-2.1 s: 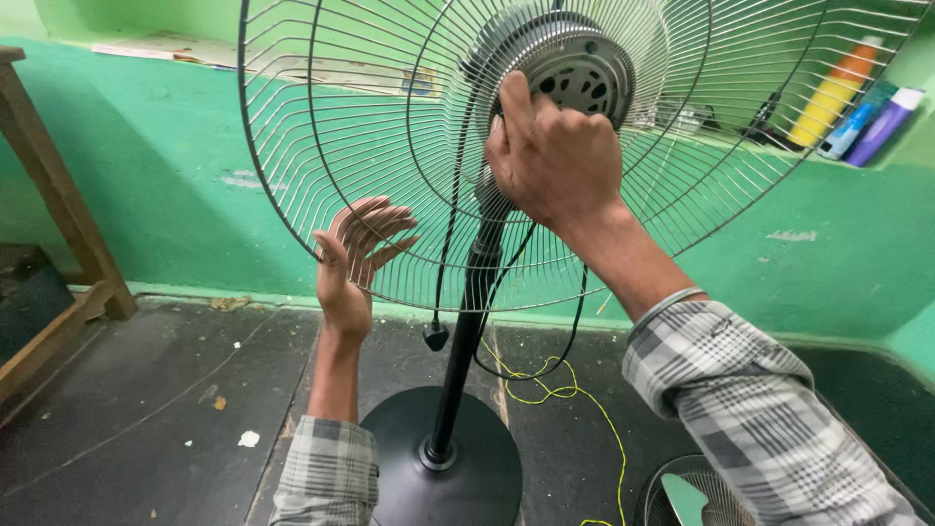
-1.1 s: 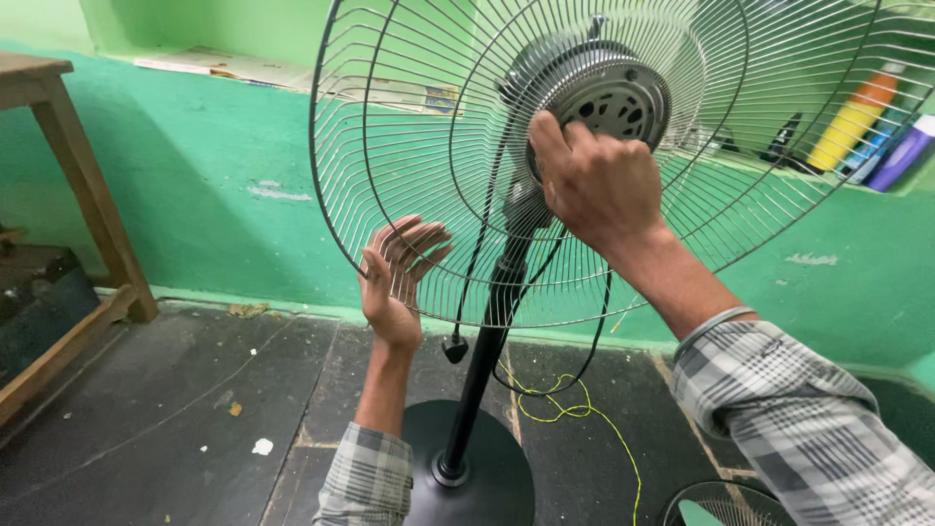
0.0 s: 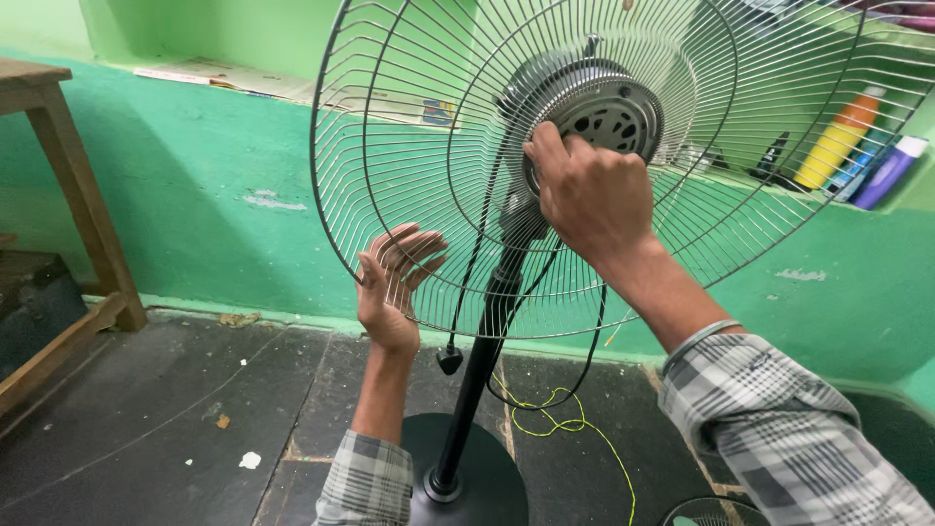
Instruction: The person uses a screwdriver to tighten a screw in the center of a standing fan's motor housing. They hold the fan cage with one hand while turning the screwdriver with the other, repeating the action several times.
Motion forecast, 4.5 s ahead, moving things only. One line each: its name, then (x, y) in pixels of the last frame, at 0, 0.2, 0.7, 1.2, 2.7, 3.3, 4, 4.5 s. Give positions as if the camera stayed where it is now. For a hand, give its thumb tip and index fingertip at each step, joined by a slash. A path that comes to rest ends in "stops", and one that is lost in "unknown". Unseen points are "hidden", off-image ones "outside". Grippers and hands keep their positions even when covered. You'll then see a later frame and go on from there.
round wire rear fan cage: (602, 126) (603, 123) (600, 123) (602, 124) (622, 180) stops
left hand: (363, 255)/(410, 228) (362, 255)/(412, 227) (362, 252)/(410, 227) (364, 251)/(411, 226) (437, 405)/(445, 419) (419, 442)/(422, 453) (416, 456)/(413, 477) (458, 430)/(452, 440)
right hand: (531, 148)/(551, 151) (534, 151)/(556, 144) (537, 151)/(556, 143) (536, 148)/(550, 148) outside outside outside (453, 448)/(467, 447)

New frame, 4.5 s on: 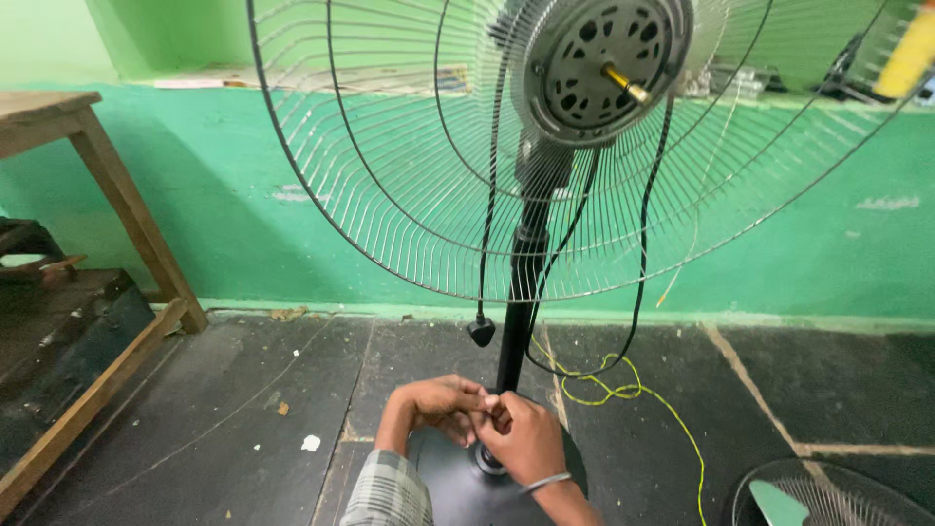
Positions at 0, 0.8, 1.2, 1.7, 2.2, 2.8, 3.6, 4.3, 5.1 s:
small dark screw: hidden (636, 368) (643, 356) (662, 343) (641, 358) (604, 378) (617, 165) (595, 135) (586, 134)
round wire rear fan cage: (602, 66) (602, 66) (602, 66) (602, 66) (602, 66) (625, 90) (619, 65) (613, 63) (612, 58)
left hand: (489, 401)/(485, 412) (647, 361)/(627, 367) (651, 347)/(634, 357) (670, 332)/(655, 338) (621, 331)/(614, 320) (438, 226)/(431, 217) (410, 219)/(427, 206) stops
right hand: (482, 420)/(497, 418) (643, 377)/(653, 358) (647, 363)/(658, 351) (668, 348)/(676, 334) (645, 370)/(655, 356) (608, 386)/(614, 372) (624, 177)/(634, 166) (595, 145)/(606, 138) (588, 143)/(599, 146)

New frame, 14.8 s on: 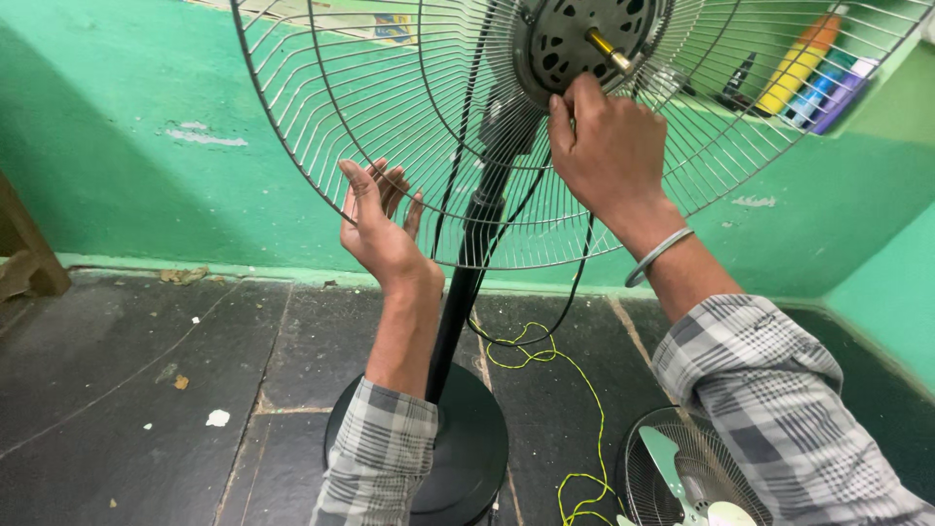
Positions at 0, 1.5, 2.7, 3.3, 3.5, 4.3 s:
black-handled screwdriver: (494, 514) (494, 514) (494, 514) (494, 514) (514, 505) (562, 414)
round wire rear fan cage: (589, 32) (589, 36) (565, 60) (464, 233) stops
left hand: (344, 166)/(383, 167) (345, 165)/(385, 168) (346, 166)/(386, 162) (350, 258)/(365, 272) (409, 324)/(407, 339) (277, 242)/(328, 224)
right hand: (554, 98)/(573, 112) (555, 104)/(577, 107) (566, 104)/(581, 109) (509, 517)/(518, 501) outside/(518, 510) (551, 420)/(548, 412)

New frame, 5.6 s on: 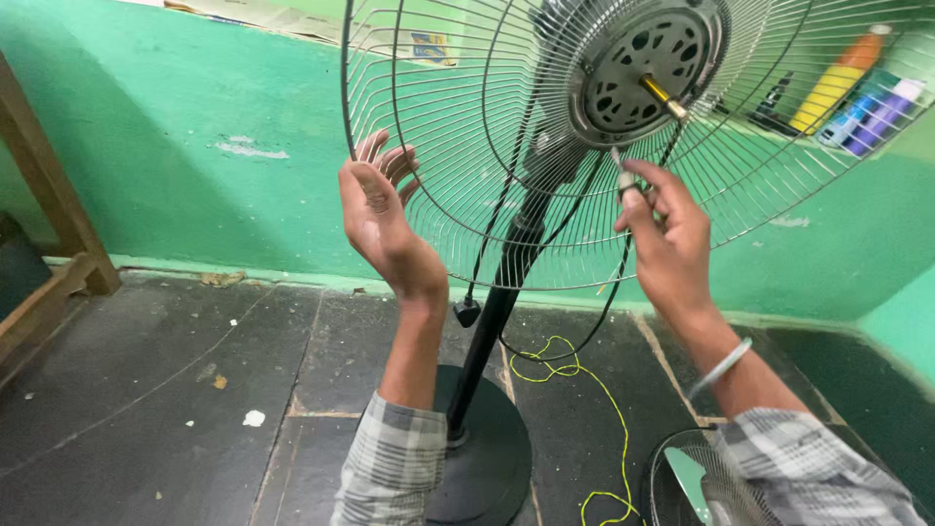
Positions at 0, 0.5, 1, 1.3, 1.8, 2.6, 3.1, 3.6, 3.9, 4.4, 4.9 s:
black-handled screwdriver: (630, 187) (621, 184) (623, 178) (626, 179) (617, 172) (618, 163) (629, 174) (613, 160) (637, 172) stops
small dark screw: (612, 139) (600, 142) (597, 138) (594, 142) (595, 145) (596, 140) (595, 145) (592, 138) (596, 142) stops
right hand: (625, 192)/(622, 164) (620, 194)/(624, 163) (621, 186)/(623, 155) (620, 178)/(623, 155) (616, 167)/(618, 168) (619, 159)/(628, 162) (616, 176)/(641, 169) (616, 165)/(634, 163) (619, 159)/(639, 165) (617, 158)/(650, 173) (624, 164)/(653, 172)

